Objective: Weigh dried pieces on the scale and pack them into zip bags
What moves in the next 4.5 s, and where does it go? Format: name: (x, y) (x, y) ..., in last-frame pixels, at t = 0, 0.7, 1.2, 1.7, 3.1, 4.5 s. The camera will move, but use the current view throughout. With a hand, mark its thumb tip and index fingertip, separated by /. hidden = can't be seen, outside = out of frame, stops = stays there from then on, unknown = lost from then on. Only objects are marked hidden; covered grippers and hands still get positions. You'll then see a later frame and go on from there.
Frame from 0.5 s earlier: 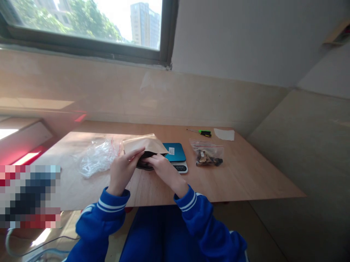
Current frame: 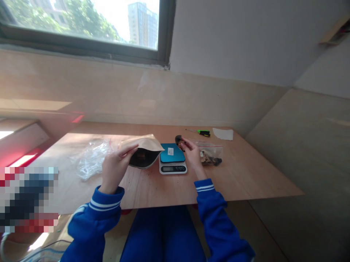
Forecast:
bunch of dried brown pieces: (180, 142) (172, 151) stops
left hand: (134, 150)/(137, 145) (134, 152)/(136, 147) (138, 156)/(140, 150) (137, 160)/(140, 154) (134, 153)/(136, 147) (136, 155)/(137, 150)
right hand: (180, 144)/(178, 138) (174, 159)/(163, 152) (145, 168)/(138, 167) (139, 158)/(135, 152) (169, 143)/(164, 144) (141, 162)/(135, 164)

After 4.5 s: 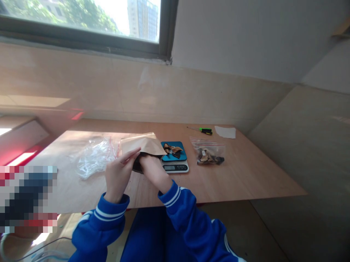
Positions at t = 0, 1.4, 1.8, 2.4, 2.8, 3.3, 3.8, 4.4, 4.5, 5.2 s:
left hand: (136, 154)/(137, 149) (135, 154)/(136, 149) (136, 155)/(137, 150) (134, 153)/(135, 148) (136, 151)/(137, 146) (132, 148)/(133, 144) (131, 148)/(132, 144) (132, 157)/(134, 152) (133, 161)/(136, 156) (109, 159)/(106, 156)

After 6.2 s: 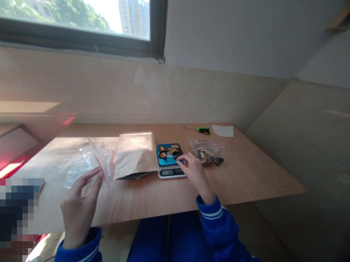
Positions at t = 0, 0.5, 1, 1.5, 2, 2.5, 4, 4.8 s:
clear zip bag with red seal: (102, 163) (140, 177) (138, 176) (143, 184) (139, 182) (141, 161) (151, 163) (149, 165)
bunch of dried brown pieces: (170, 153) (170, 153) (170, 153) (170, 153) (170, 153) (174, 153) (151, 164) (149, 165)
small dark dried piece: (182, 161) (200, 178) stops
left hand: (103, 176)/(100, 171) (139, 192)/(139, 187) (140, 197)/(139, 181) (140, 198)/(141, 187) (125, 183)/(123, 182) (135, 164)/(133, 166) (143, 165)/(142, 168) (140, 167)/(139, 170)
right hand: (181, 162)/(179, 163) (180, 176)/(177, 172) (148, 188)/(141, 187) (152, 186)/(144, 191) (171, 171)/(165, 162) (176, 158)/(169, 149) (165, 141)/(158, 135) (166, 150)/(162, 145)

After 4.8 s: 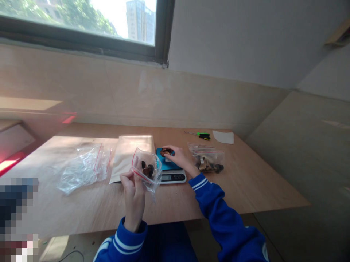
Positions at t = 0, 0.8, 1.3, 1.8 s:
clear zip bag with red seal: (147, 170) (150, 168) (151, 170) (160, 185)
bunch of dried brown pieces: (147, 170) (150, 168) (151, 171) (158, 190)
left hand: (137, 171)/(136, 174) (139, 172)/(137, 176) (144, 184)/(138, 184) (139, 178)/(139, 177)
right hand: (165, 154)/(161, 148) (161, 183)/(157, 168) (170, 179)/(166, 182) (176, 191)/(178, 173)

